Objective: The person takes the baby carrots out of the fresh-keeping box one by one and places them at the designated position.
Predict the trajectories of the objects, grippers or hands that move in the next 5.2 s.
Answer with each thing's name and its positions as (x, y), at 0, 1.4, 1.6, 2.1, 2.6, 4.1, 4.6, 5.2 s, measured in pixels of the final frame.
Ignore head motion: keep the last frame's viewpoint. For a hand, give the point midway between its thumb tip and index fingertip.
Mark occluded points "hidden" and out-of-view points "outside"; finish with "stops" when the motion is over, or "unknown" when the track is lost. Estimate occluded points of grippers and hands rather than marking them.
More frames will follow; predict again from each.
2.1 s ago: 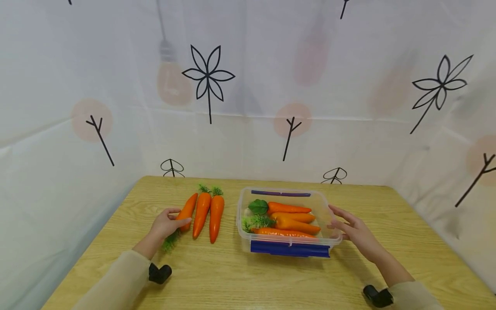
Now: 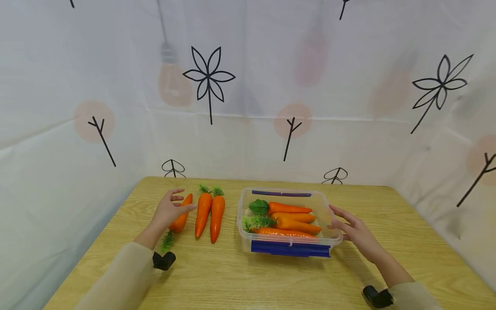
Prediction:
light orange toy carrot: (296, 226) (296, 226) (296, 226) (296, 226) (296, 226) (297, 227) (294, 222) (297, 207)
left hand: (197, 197) (246, 177) (255, 176) (278, 183) (298, 200) (296, 224) (292, 218) (289, 206)

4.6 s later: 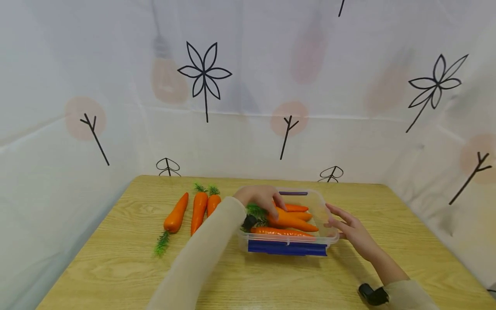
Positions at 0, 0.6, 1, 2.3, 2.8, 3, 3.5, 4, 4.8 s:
light orange toy carrot: (291, 221) (295, 206) (290, 199) (231, 187) (204, 183) (192, 182) (166, 187) (161, 201) (165, 212)
left hand: (289, 217) (286, 205) (281, 199) (225, 197) (201, 195) (190, 194) (166, 198) (162, 209) (168, 217)

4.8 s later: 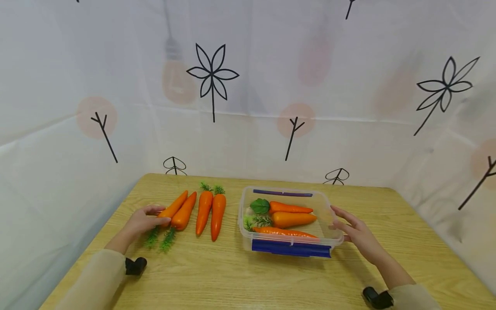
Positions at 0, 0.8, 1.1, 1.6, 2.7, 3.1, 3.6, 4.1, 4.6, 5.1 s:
left hand: (174, 215) (170, 202) (176, 195) (195, 185) (234, 179) (250, 176) (276, 173) (306, 183) (310, 219) (298, 234)

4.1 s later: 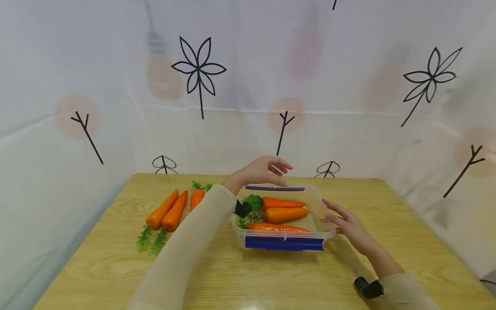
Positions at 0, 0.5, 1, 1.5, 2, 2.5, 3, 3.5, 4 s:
glossy orange toy carrot: (277, 228) (277, 228) (277, 229) (277, 231) (287, 215) (275, 187) (249, 180) (206, 177) (165, 180)
left hand: (297, 178) (302, 214) (291, 229) (289, 232) (298, 211) (285, 182) (260, 175) (216, 175) (173, 178)

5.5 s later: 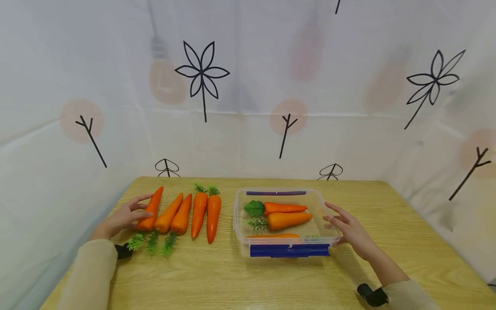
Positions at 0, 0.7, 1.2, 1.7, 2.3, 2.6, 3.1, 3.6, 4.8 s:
left hand: (158, 205) (167, 206) (160, 206) (157, 199) (179, 190) (188, 188) (206, 187) (227, 187) (271, 184)

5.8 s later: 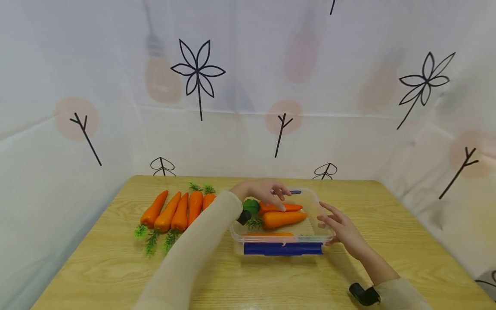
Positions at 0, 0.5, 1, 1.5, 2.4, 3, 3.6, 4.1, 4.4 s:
plump light orange toy carrot: (283, 220) (283, 220) (286, 223) (288, 215) (264, 176) (229, 171) (204, 187) (193, 210) (190, 222)
left hand: (296, 205) (289, 219) (293, 228) (291, 221) (271, 183) (239, 175) (214, 191) (201, 215) (197, 227)

